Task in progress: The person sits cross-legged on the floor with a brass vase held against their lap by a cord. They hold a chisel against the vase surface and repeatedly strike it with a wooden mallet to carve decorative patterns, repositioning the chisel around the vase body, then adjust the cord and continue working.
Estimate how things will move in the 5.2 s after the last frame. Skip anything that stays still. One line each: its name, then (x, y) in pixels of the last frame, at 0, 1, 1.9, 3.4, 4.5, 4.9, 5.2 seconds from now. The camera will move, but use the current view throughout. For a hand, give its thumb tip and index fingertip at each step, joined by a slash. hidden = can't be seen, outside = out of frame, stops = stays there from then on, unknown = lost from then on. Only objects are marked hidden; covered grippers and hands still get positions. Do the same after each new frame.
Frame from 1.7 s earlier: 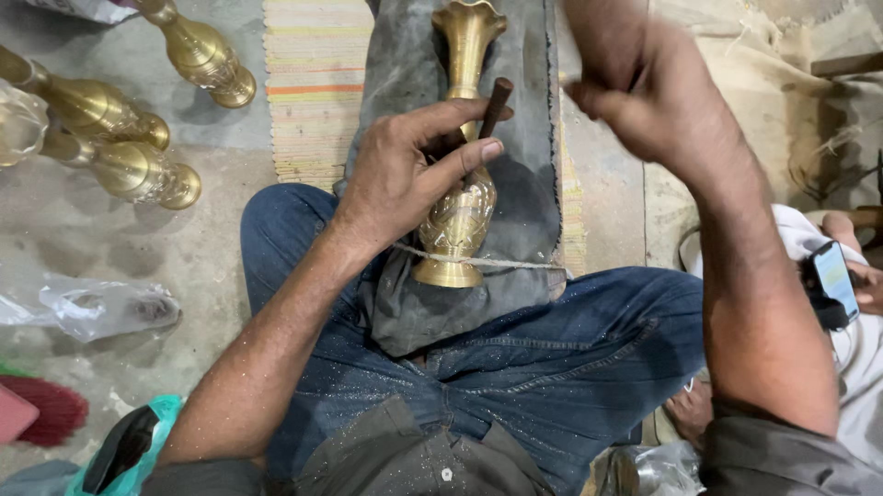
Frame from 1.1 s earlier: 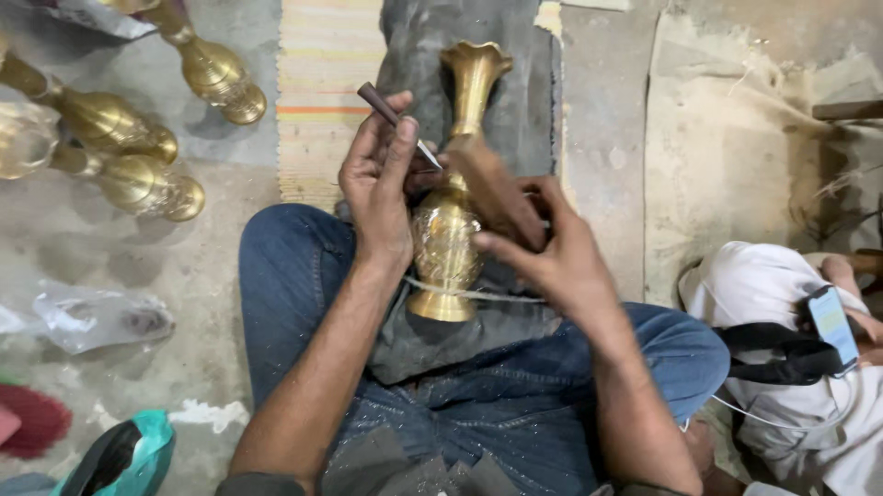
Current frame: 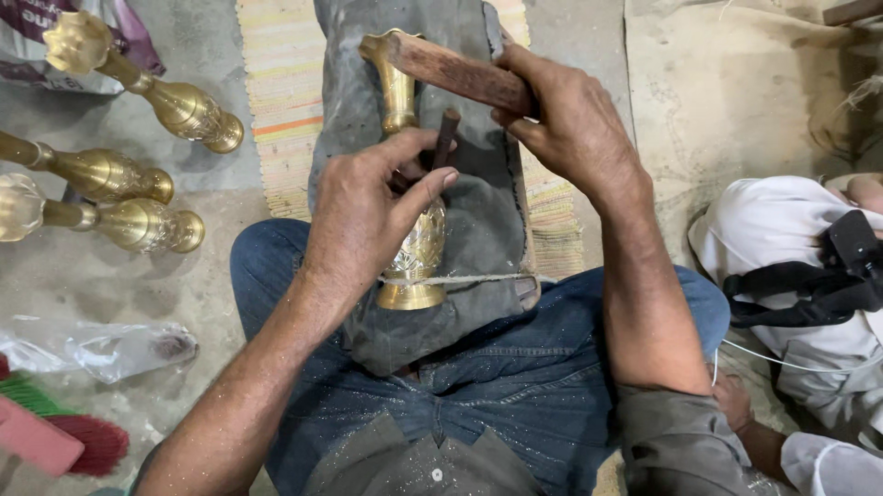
wooden mallet: (472, 80) (493, 57) (470, 90) (481, 75) (492, 50) (501, 39) (478, 98)
right hand: (495, 114)/(500, 66) (504, 123)/(509, 66) (500, 116)/(500, 67) (496, 114)/(519, 92) (489, 114)/(501, 84) (497, 118)/(507, 93) (500, 131)/(507, 96)

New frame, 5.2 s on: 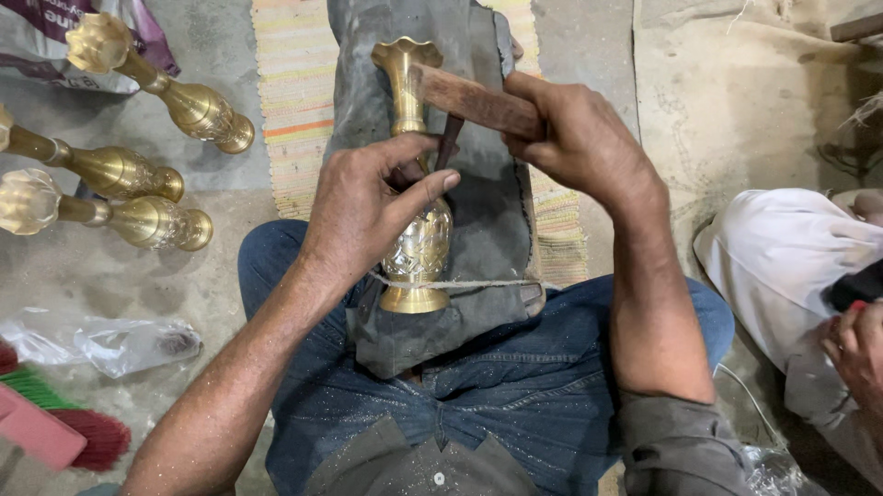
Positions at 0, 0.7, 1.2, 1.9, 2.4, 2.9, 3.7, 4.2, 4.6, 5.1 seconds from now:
wooden mallet: (487, 105) (488, 104) (487, 98) (499, 98) (507, 71) (533, 63) (486, 105) (493, 99) (536, 70) (486, 105)
right hand: (508, 138)/(516, 104) (508, 134)/(511, 97) (511, 122)/(525, 103) (508, 125)/(527, 104) (507, 121)/(529, 102) (508, 111)/(524, 87) (513, 128)/(518, 101) (503, 130)/(513, 85) (507, 124)/(531, 113) (510, 131)/(525, 106)

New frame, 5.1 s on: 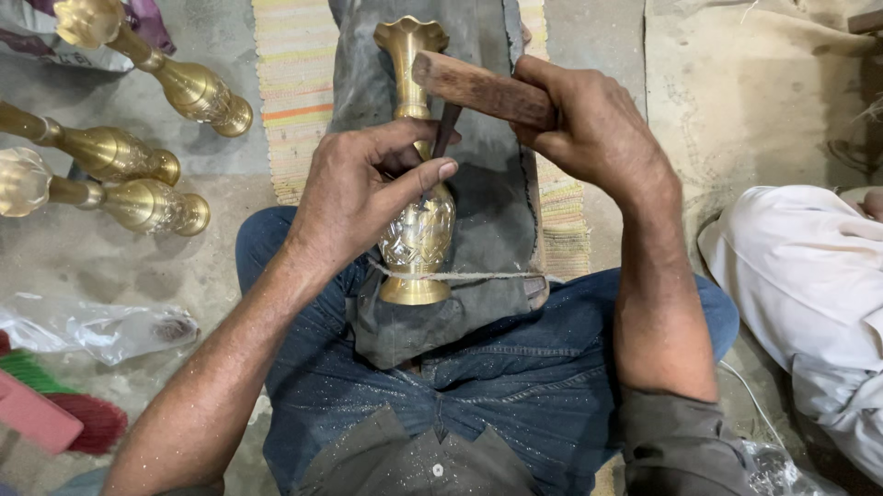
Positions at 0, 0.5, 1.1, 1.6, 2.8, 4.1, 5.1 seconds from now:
wooden mallet: (493, 92) (492, 86) (539, 57) (542, 52) (508, 70) (545, 23) (518, 24)
left hand: (446, 171)/(442, 141) (449, 163)/(441, 138) (448, 166)/(446, 136) (445, 161)/(445, 124) (443, 168)/(445, 132) (446, 153)/(440, 122) (447, 152)/(438, 123)
right hand: (517, 120)/(532, 94) (518, 117)/(528, 88) (517, 117)/(529, 95) (508, 96)/(526, 51) (518, 123)/(531, 90) (544, 88)/(556, 52) (541, 86)/(541, 44)

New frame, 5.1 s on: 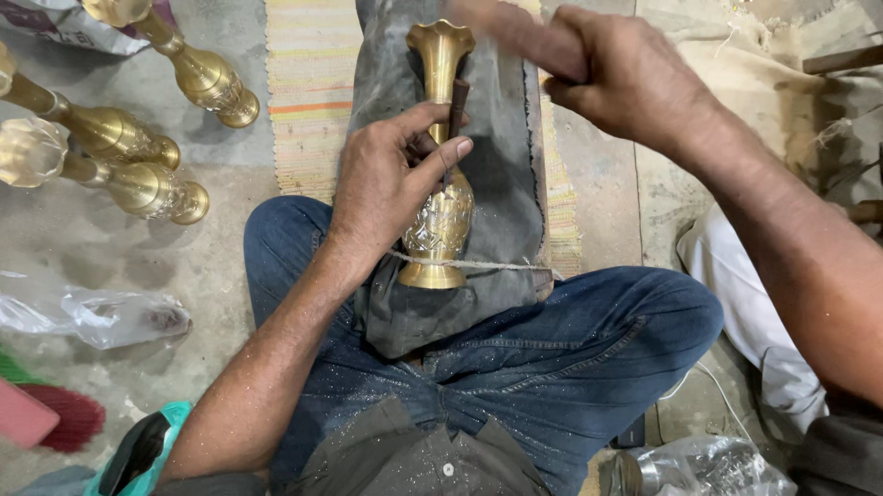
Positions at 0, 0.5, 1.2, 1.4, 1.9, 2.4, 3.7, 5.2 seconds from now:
metal chisel: (455, 121) (452, 121) (451, 121) (450, 119) (450, 118) (448, 120) (437, 125) (439, 129)
wooden mallet: (531, 39) (522, 71) (510, 50) (509, 57) (524, 9) (506, 60) (507, 12) (499, 25)
right hand: (549, 96)/(551, 58) (559, 95)/(562, 58) (553, 79)/(560, 47) (556, 81)/(559, 49) (541, 79)/(548, 36) (549, 73)/(549, 42) (537, 68)/(531, 22) (536, 80)/(544, 37)

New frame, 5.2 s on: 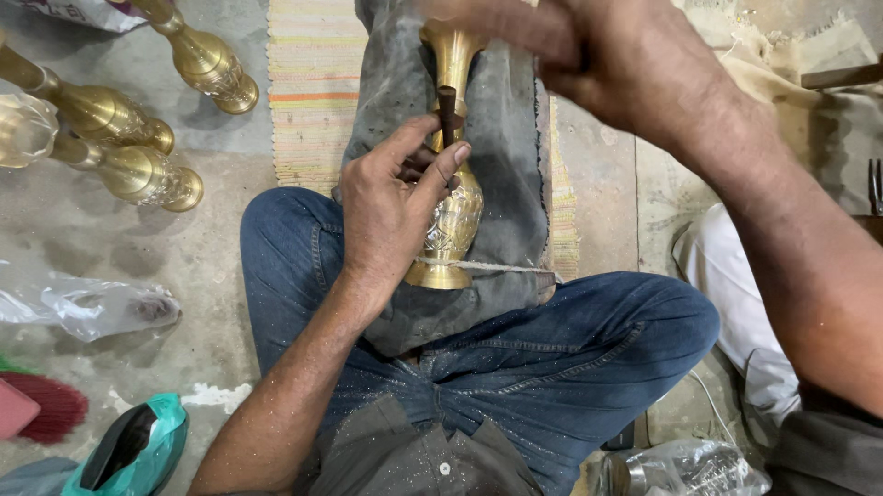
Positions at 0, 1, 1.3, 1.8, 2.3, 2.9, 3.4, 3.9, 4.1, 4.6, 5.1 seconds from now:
metal chisel: (448, 127) (447, 128) (445, 126) (445, 129) (447, 135) (444, 135) (449, 143) (442, 139) (441, 140) (442, 148) (439, 152)
wooden mallet: (513, 23) (505, 44) (544, 24) (538, 29) (542, 31) (498, 68) (532, 35) (497, 61) (498, 40) (492, 82) (502, 89)
left hand: (463, 154)/(447, 121) (464, 154)/(451, 125) (463, 153)/(449, 124) (460, 158)/(448, 136) (465, 161)/(449, 131) (459, 164)/(445, 134) (463, 168)/(446, 140) (460, 166)/(439, 142) (459, 167)/(438, 141) (458, 173)/(443, 134) (453, 175)/(437, 132)
right hand: (548, 82)/(558, 38) (553, 76)/(576, 52) (554, 82)/(569, 55) (544, 74)/(563, 50) (551, 80)/(568, 48) (553, 81)/(558, 47) (549, 79)/(558, 41) (553, 81)/(559, 57) (561, 78)/(563, 56) (553, 83)/(565, 58) (561, 82)/(561, 50)

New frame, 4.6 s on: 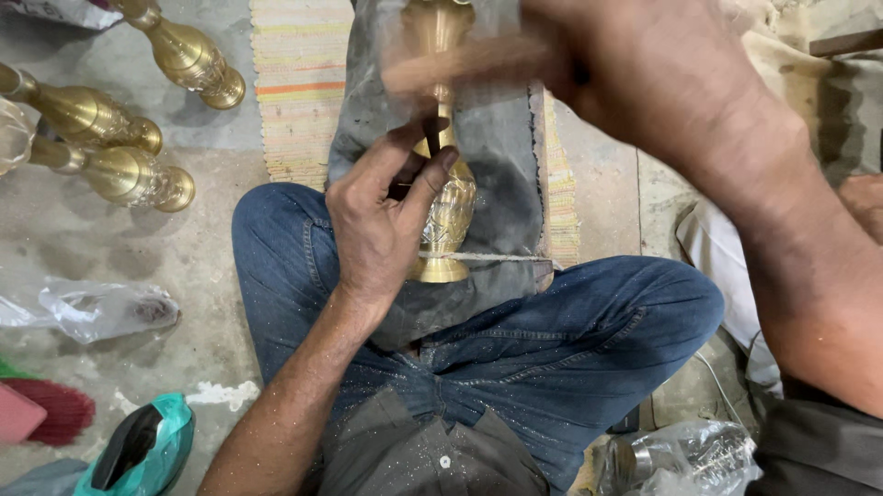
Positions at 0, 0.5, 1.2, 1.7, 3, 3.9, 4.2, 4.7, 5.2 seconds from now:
metal chisel: (432, 136) (429, 141) (425, 143) (426, 152) (428, 161) (431, 164) stops
wooden mallet: (480, 65) (491, 71) (473, 57) (476, 62) (494, 50) (473, 81) (490, 109) (475, 86) (511, 48)
left hand: (450, 162)/(432, 122) (444, 164)/(425, 120) (442, 167)/(425, 138) (444, 174)/(424, 141) (446, 181)/(426, 148) (450, 183)/(429, 151) (448, 181)/(432, 156) (451, 185)/(431, 157) (450, 189)/(432, 151)
right hand: (545, 63)/(556, 35) (553, 62)/(552, 27) (547, 64)/(560, 37) (547, 65)/(556, 45) (552, 78)/(546, 31) (549, 77)/(555, 54) (556, 75)/(558, 59) (545, 81)/(542, 49) (570, 85)/(559, 48)

